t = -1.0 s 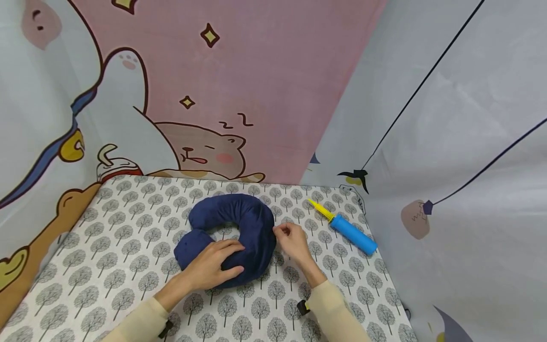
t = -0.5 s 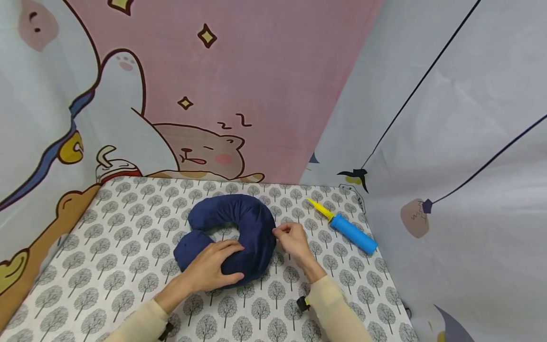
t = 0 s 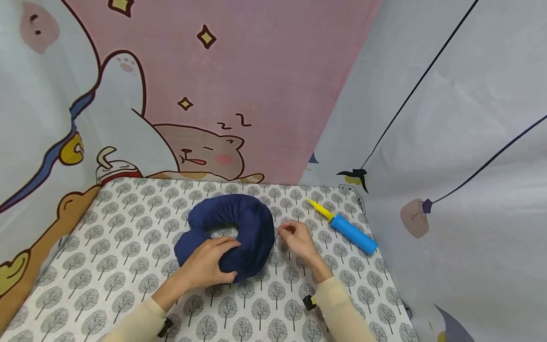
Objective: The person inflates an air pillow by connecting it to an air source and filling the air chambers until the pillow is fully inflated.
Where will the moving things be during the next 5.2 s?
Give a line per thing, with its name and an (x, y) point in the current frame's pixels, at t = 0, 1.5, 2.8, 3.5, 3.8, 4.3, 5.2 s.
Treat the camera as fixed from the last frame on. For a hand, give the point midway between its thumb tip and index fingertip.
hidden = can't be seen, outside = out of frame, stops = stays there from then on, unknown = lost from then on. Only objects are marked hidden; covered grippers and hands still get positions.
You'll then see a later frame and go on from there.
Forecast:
navy blue U-shaped neck pillow: (234, 235) (220, 229) (216, 231) (220, 229) stops
left hand: (244, 260) (204, 247) (251, 215) (268, 208) stops
right hand: (284, 231) (268, 220) (267, 219) (268, 213) (268, 211) (267, 214) (265, 220)

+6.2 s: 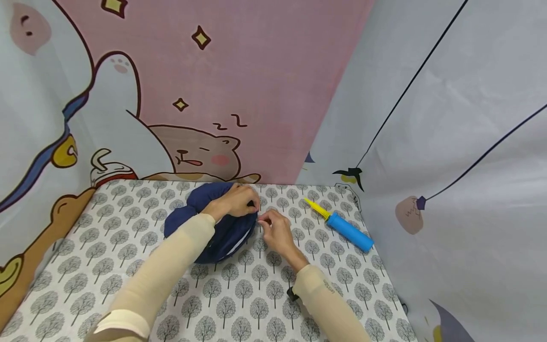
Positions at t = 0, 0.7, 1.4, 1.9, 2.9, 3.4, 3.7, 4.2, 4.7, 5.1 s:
navy blue U-shaped neck pillow: (218, 226) (215, 223) (216, 219) (216, 218) (219, 213) (222, 216) (220, 215) (220, 216) (224, 216) (232, 219)
left hand: (264, 211) (259, 202) (262, 223) (262, 220) (267, 208) (246, 196) (215, 185) (205, 188) (201, 193) (201, 208)
right hand: (264, 222) (257, 229) (262, 227) (262, 229) (253, 243) (260, 238) (261, 234) (255, 230) (261, 226) (278, 216)

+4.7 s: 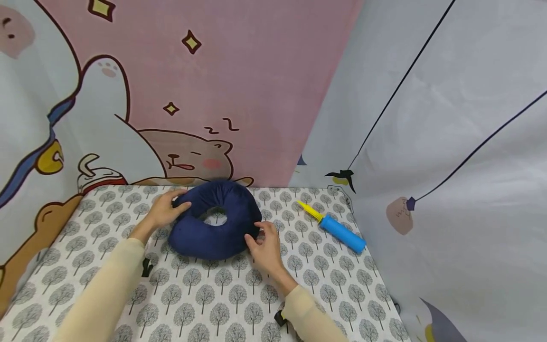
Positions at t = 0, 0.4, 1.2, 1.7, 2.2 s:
navy blue U-shaped neck pillow: (216, 220) (225, 223) (228, 229) stops
left hand: (193, 197) (193, 213) (200, 208) (206, 207) (205, 212)
right hand: (255, 230) (271, 219) (274, 227) (270, 234) (275, 226)

